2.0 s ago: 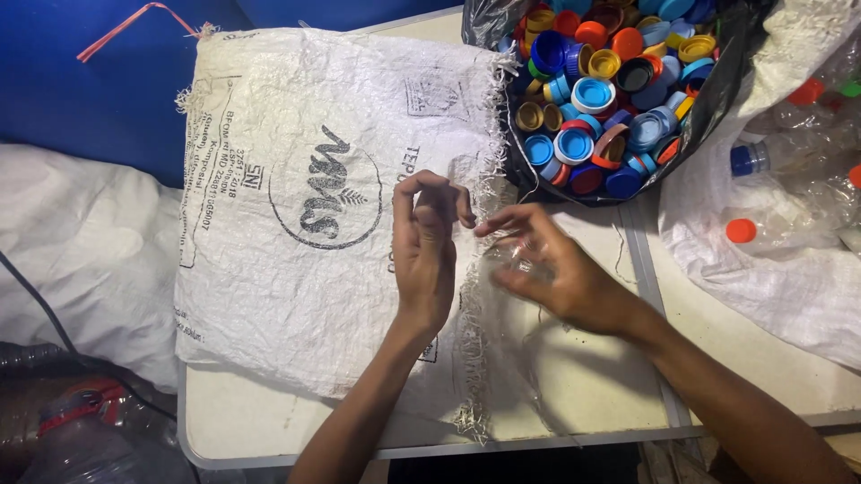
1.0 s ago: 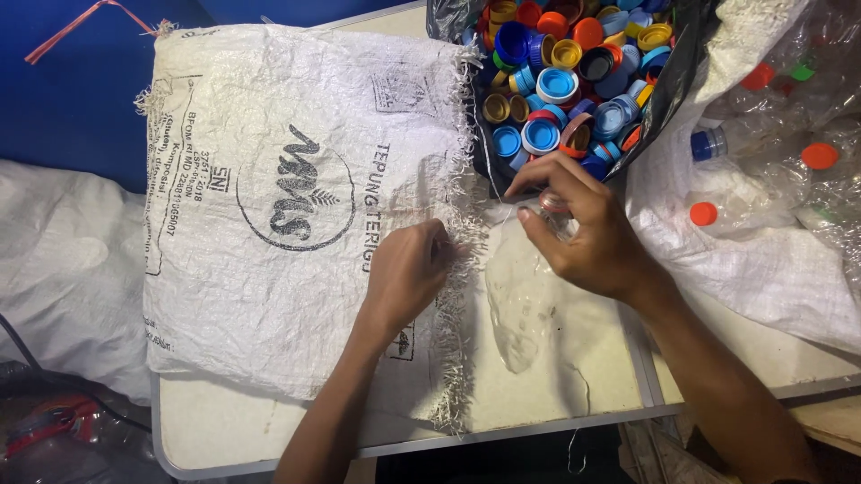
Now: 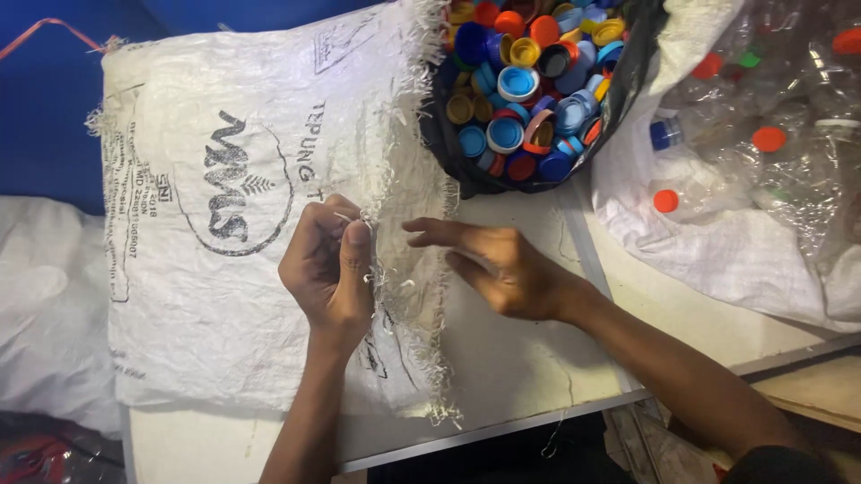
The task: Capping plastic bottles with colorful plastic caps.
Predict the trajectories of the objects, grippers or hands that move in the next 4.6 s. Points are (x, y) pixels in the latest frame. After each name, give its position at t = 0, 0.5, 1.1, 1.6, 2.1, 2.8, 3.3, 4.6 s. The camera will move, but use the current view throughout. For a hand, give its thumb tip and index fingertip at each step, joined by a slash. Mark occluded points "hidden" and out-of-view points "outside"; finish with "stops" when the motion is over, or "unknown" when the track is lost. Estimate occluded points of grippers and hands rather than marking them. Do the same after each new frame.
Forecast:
white woven flour sack: (266, 215) (273, 219) (274, 228) (274, 229) (276, 229) (276, 229) (276, 229) (291, 226)
clear plastic bottle: (721, 100) (731, 98) (741, 96) (768, 93) (489, 181) (426, 261) (409, 258) (526, 209)
orange bottle cap: (706, 66) (706, 66) (708, 66) (806, 41) (553, 165) (465, 240) (491, 206) hidden
left hand: (359, 221)/(356, 239) (449, 232)/(436, 249) (445, 234)/(436, 246) (445, 237)/(439, 243) (477, 240)/(443, 207) (482, 260)/(447, 252) (465, 268)/(444, 260) (435, 252)/(420, 268)
right hand: (453, 269)/(413, 239) (711, 132)/(734, 93) (696, 98)/(744, 46) (769, 75)/(820, 34) (556, 177)/(567, 150) (467, 252)/(465, 227) (494, 227)/(485, 196) (578, 169)/(560, 165)

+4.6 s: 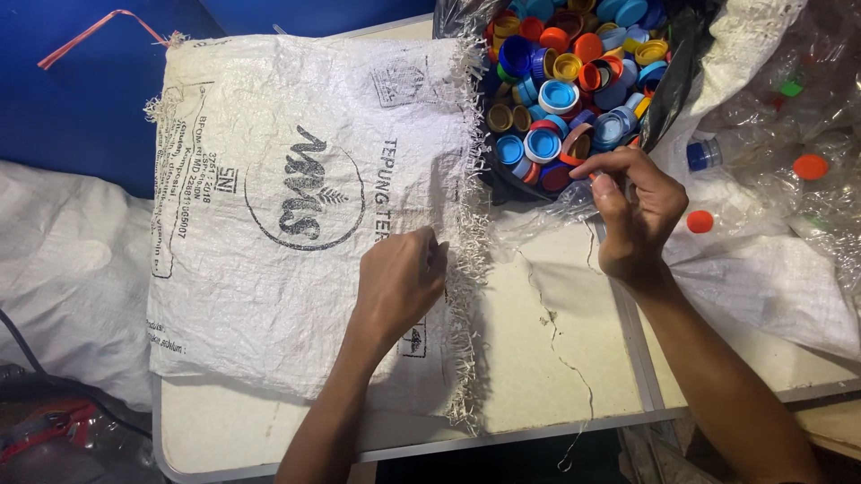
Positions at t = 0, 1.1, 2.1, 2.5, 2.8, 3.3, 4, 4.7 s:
white woven flour sack: (315, 215) (298, 197) (300, 211) stops
clear plastic bottle: hidden hidden (816, 93) (563, 178) (443, 242) (451, 224) (458, 243) (450, 230)
orange bottle cap: hidden hidden hidden (477, 231) (401, 248) (485, 196) (504, 227) (622, 98)
left hand: (451, 253)/(435, 268) (424, 242)/(405, 273) (468, 247)/(457, 263) (492, 257)/(475, 201) (464, 250)/(441, 192) (477, 235)/(449, 192) (486, 248)/(472, 242) (473, 230)/(461, 234)
right hand: (603, 182)/(585, 178) (597, 161)/(577, 145) (780, 113)/(832, 75) (609, 166)/(641, 122) (476, 233)/(468, 212) (502, 213)/(496, 191) (502, 232)/(493, 211) (557, 161)/(601, 96)

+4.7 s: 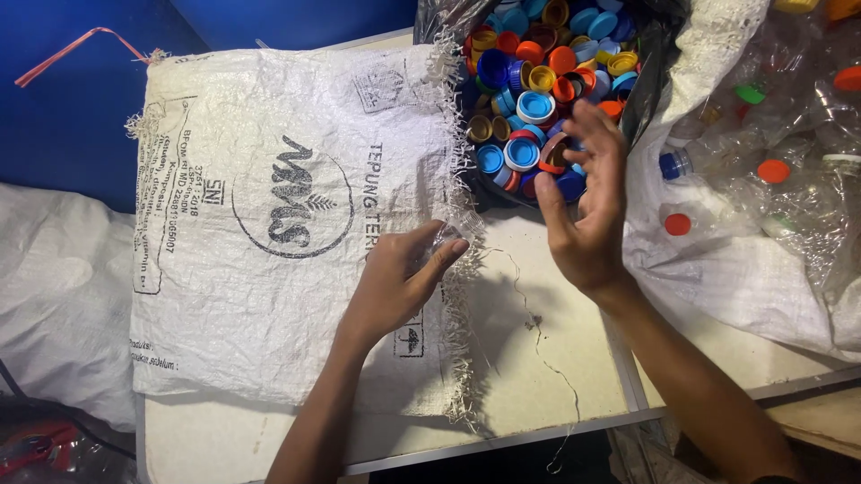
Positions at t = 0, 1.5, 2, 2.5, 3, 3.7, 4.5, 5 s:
white woven flour sack: (299, 226) (292, 208) (300, 217) (302, 216) (292, 223) stops
clear plastic bottle: (727, 218) (727, 218) (724, 227) (722, 235) (435, 239) (434, 244) (434, 254) (415, 249)
orange bottle cap: (678, 225) (678, 225) (681, 219) (684, 213) (471, 232) (472, 233) (486, 245) (480, 243)
left hand: (464, 244)/(452, 249) (341, 236)/(348, 241) (451, 257)/(428, 272) (463, 258)/(447, 253) (448, 248)/(426, 198) (475, 275)/(433, 239) (480, 271)/(448, 244) (440, 232)/(437, 254)
right hand: (543, 178)/(582, 117) (470, 253)/(452, 197) (622, 187)/(615, 170) (669, 241)/(684, 203) (467, 250)/(473, 230) (472, 245)/(476, 226) (476, 253)/(485, 229) (479, 258)/(475, 225)

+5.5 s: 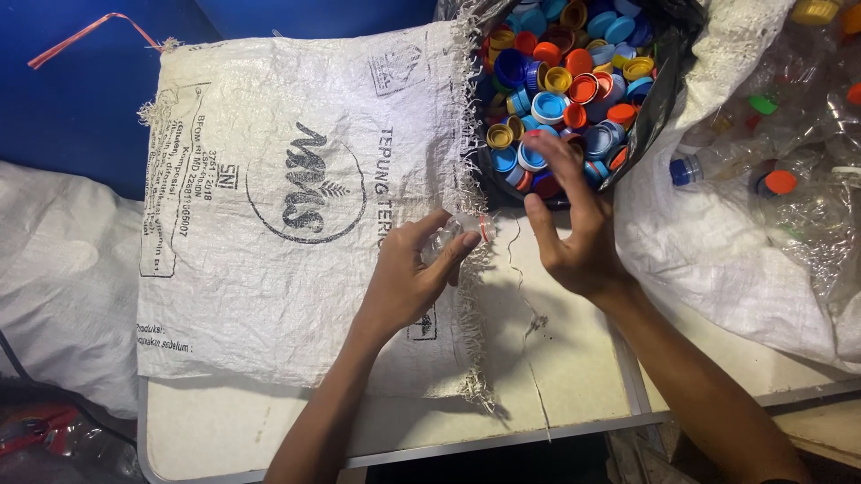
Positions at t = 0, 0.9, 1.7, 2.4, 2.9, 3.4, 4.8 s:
white woven flour sack: (309, 212) (316, 207) (322, 188) (329, 208) (319, 206) (327, 203) (327, 203)
clear plastic bottle: (444, 242) (594, 120) hidden hidden hidden hidden hidden
clear plastic bottle with yellow ring: hidden hidden hidden hidden (831, 52) (470, 238) (495, 278)
yellow bottle cap: hidden hidden hidden hidden (797, 92) (517, 232) (527, 254)
left hand: (477, 236)/(470, 245) (466, 254)/(438, 262) (404, 221)/(398, 238) (480, 241)/(464, 253) (468, 232)/(462, 230) (462, 229)/(460, 198) (515, 302)/(479, 264)
right hand: (534, 197)/(549, 137) (652, 152)/(673, 138) (512, 225)/(492, 197) (771, 90)/outside (819, 93)/(832, 84) (515, 235)/(519, 210) (533, 229)/(554, 262)

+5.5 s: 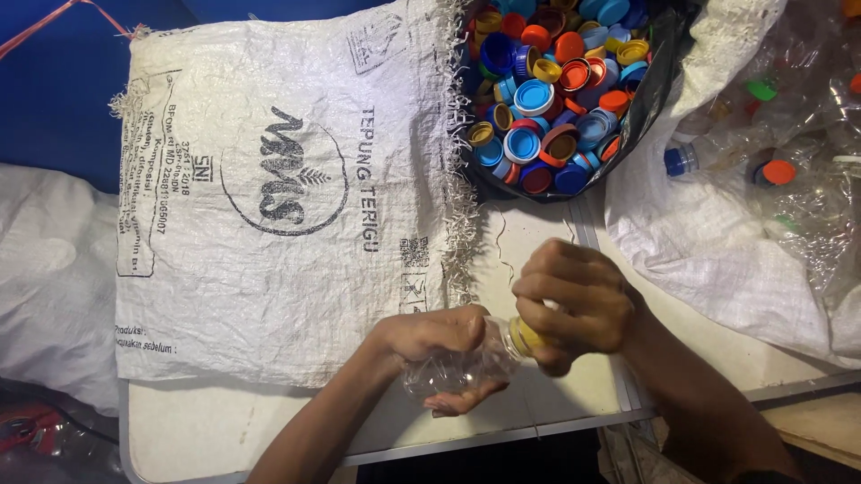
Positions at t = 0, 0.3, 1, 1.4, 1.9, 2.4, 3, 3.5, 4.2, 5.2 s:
white woven flour sack: (291, 199) (291, 199) (291, 199) (291, 199) (291, 199) (291, 199) (291, 199) (288, 208) (306, 190) (311, 202)
clear plastic bottle with yellow ring: (455, 360) (442, 259) (443, 271) (437, 277) (433, 274) (434, 272) (548, 143) (597, 107) hidden hidden
yellow bottle cap: (529, 333) (483, 225) (485, 226) (482, 223) (510, 202) (549, 68) stops
left hand: (474, 320)/(479, 386) (471, 255)/(454, 278) (461, 247)/(453, 289) (456, 242)/(445, 288) (458, 243)/(447, 284) (460, 243)/(447, 276) (447, 217)/(421, 226) (401, 211)/(399, 229) (418, 236)/(402, 248) (466, 246)/(453, 261)
right hand: (527, 327)/(533, 300) (513, 234)/(485, 212) (494, 238)/(487, 217) (505, 235)/(469, 212) (505, 222)/(504, 196) (548, 158)/(543, 107) (605, 140)/(605, 123) (674, 135)/(697, 111) (567, 173)/(529, 152) (764, 124)/(846, 71)

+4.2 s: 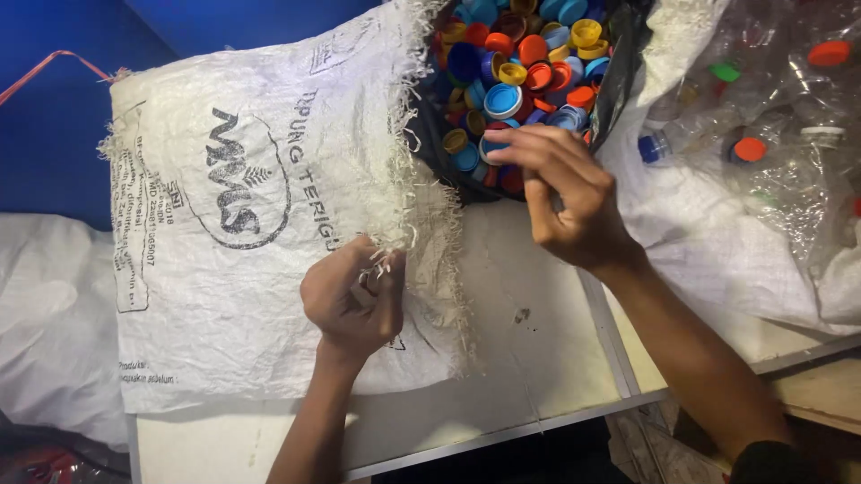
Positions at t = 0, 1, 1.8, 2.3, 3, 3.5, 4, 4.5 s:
clear plastic bottle: hidden (773, 89) (424, 236) (455, 251) (442, 257) (423, 258) (420, 253) (435, 236)
dark blue bottle cap: hidden (755, 36) (485, 204) (492, 215) (485, 212) (501, 180) (564, 63) hidden
left hand: (395, 248)/(382, 261) (447, 252)/(438, 269) (448, 245)/(431, 194) (485, 271)/(436, 212) (481, 289)/(456, 233) (446, 254)/(453, 232) (447, 250)/(450, 223) (441, 257)/(425, 209)
right hand: (535, 172)/(495, 155) (722, 104)/(792, 46) (453, 241)/(462, 200) (492, 206)/(517, 217) (501, 220)/(474, 200) (510, 204)/(492, 165) (535, 129)/(599, 57) (447, 274)/(443, 225)

